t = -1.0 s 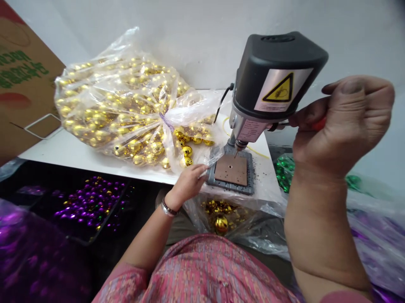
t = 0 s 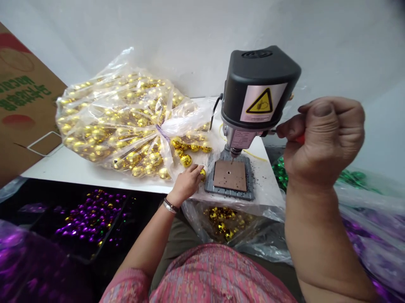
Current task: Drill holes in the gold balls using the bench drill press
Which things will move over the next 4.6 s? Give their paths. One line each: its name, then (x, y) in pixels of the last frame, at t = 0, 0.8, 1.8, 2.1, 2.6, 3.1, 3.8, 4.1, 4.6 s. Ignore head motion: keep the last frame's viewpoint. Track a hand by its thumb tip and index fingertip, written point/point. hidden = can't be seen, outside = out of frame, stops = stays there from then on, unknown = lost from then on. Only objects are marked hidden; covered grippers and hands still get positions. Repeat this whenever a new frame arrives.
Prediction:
drill press lever with red grip: (299, 139) (297, 141) (295, 96) (295, 96) (293, 99) (291, 120) (289, 160) (286, 164) (278, 170)
shiny gold ball: (201, 173) (214, 173) (225, 166) (232, 168) (227, 164) (231, 168) stops
left hand: (201, 176)/(203, 167) (216, 182)/(214, 163) (228, 171)/(223, 161) (233, 175)/(230, 162) (231, 167)/(228, 165) (233, 176)/(229, 160) (234, 177)/(231, 162) stops
right hand: (324, 104)/(302, 110) (319, 106)/(302, 112) (323, 41)/(301, 62) (323, 43)/(298, 60) (313, 50)/(309, 65) unknown

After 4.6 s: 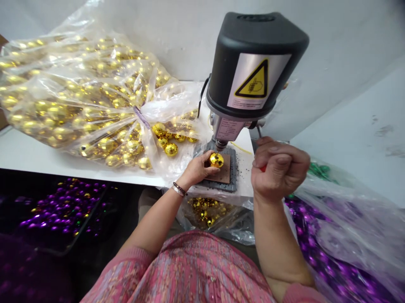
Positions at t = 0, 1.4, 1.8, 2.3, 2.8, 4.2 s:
drill press lever with red grip: (263, 167) (303, 111) (302, 113) (306, 91) (305, 91) (269, 160)
shiny gold ball: (171, 150) (177, 153) (202, 162) (208, 157) (211, 158) (216, 160)
left hand: (219, 169)/(218, 153) (179, 158)/(177, 147) (203, 172)/(201, 152) (212, 159)/(209, 154) (215, 164)/(212, 152) (218, 168)/(215, 151)
right hand: (285, 155)/(271, 149) (338, 64)/(307, 73) (342, 61)/(316, 80) (333, 29)/(322, 57) (335, 38)/(332, 50) (291, 145)/(271, 141)

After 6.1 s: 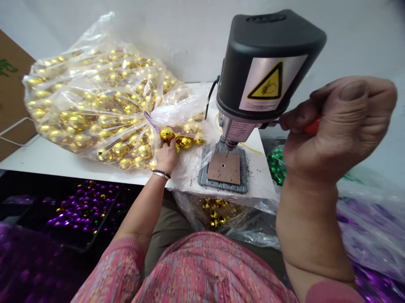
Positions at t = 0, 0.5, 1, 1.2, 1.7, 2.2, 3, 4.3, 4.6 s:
drill press lever with red grip: (312, 126) (310, 129) (309, 133) (310, 135) (306, 138) (306, 139) (318, 86) (299, 152) (290, 158)
shiny gold ball: (175, 147) (205, 159) (208, 165) (210, 169) (54, 180) hidden hidden hidden hidden
shiny gold ball: hidden (176, 150) (176, 150) (176, 150) (176, 150) (179, 149) (218, 156) (225, 161) (225, 162)
left hand: (177, 152)/(175, 142) (203, 163)/(206, 150) (210, 171)/(208, 152) (212, 180)/(210, 158) (84, 165)/(109, 152) (185, 150)/(181, 148) (225, 160)/(220, 151) (228, 170)/(225, 153) (228, 170)/(224, 153)
right hand: (357, 83)/(318, 93) (351, 90)/(309, 101) (342, 99)/(308, 107) (343, 101)/(308, 109) (343, 103)/(310, 112) (342, 106)/(312, 114) (359, 18)/(335, 49) (312, 128)/(292, 125) (303, 139)/(284, 136)

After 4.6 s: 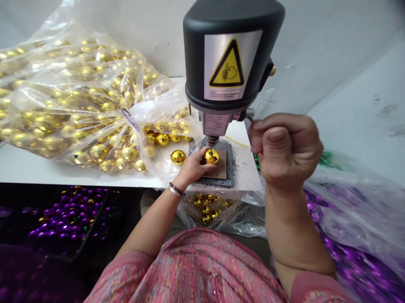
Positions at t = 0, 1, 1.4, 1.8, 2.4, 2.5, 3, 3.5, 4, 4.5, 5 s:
drill press lever with red grip: (260, 150) (270, 137) (280, 111) (279, 114) (286, 86) (288, 69) (286, 61) (290, 85) (262, 143) (256, 148) (247, 147)
shiny gold ball: (211, 157) (211, 157) (208, 188) hidden hidden hidden hidden hidden hidden hidden hidden
shiny gold ball: (178, 157) (178, 157) (178, 157) (180, 156) (198, 159) (201, 156) (207, 155) (211, 157) stops
left hand: (214, 166)/(210, 149) (214, 167)/(211, 150) (204, 191)/(206, 166) (175, 163)/(182, 149) (199, 160)/(199, 149) (203, 157)/(204, 150) (211, 160)/(207, 148) (213, 165)/(209, 147) (214, 165)/(211, 149) (214, 165)/(211, 148) (214, 166)/(213, 152)
right hand: (271, 130)/(254, 128) (299, 103)/(272, 112) (315, 55)/(279, 76) (313, 65)/(282, 76) outside/(298, 46) outside/(298, 33) outside/(301, 23) (318, 20)/(298, 40) (264, 122)/(258, 115) (262, 138)/(257, 130) (262, 151)/(259, 143)

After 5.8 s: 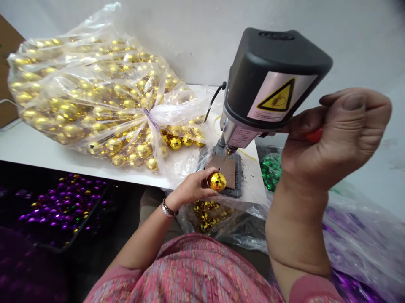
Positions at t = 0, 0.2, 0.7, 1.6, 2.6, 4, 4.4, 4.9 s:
drill press lever with red grip: (314, 135) (313, 139) (312, 142) (318, 140) (319, 140) (276, 165) (314, 137) (311, 142)
shiny gold ball: (217, 182) (212, 214) hidden hidden hidden hidden hidden hidden
shiny gold ball: (175, 143) (175, 143) (180, 142) (212, 162) (222, 165) (222, 165) (221, 168) hidden
left hand: (217, 195)/(221, 174) (207, 190)/(210, 171) (184, 148)/(178, 140) (213, 169)/(209, 156) (221, 173)/(222, 156) (222, 174)/(224, 159) (221, 177)/(221, 160) (185, 154)/(186, 145)
right hand: (349, 96)/(336, 101) (346, 100)/(332, 103) (352, 110)/(333, 110) (355, 105)/(320, 110) (351, 104)/(318, 109) (284, 167)/(278, 163) (346, 103)/(320, 108) (346, 106)/(324, 107)

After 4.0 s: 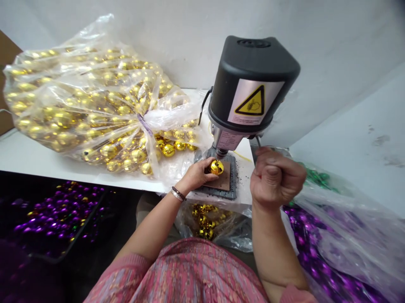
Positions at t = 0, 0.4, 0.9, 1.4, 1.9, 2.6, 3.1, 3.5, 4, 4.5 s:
drill press lever with red grip: (261, 167) (291, 139) (289, 144) (287, 146) (290, 146) (294, 138) (300, 113) (274, 159) (265, 167) (264, 170)
shiny gold ball: (168, 150) (168, 150) (168, 150) (183, 156) (202, 165) (212, 167) (216, 166) stops
left hand: (217, 177)/(219, 161) (215, 180)/(215, 163) (180, 158)/(181, 149) (187, 161)/(185, 150) (207, 172)/(205, 160) (216, 175)/(213, 160) (219, 176)/(217, 158) (219, 176)/(218, 161) (220, 176)/(219, 165) (219, 177)/(219, 165)
right hand: (268, 168)/(263, 165) (315, 107)/(294, 112) (315, 109)/(297, 111) (315, 114)/(295, 117) (316, 115)/(290, 120) (318, 96)/(296, 109) (320, 66)/(310, 85) (282, 141)/(270, 140) (273, 161)/(266, 154) (280, 164)/(269, 160)

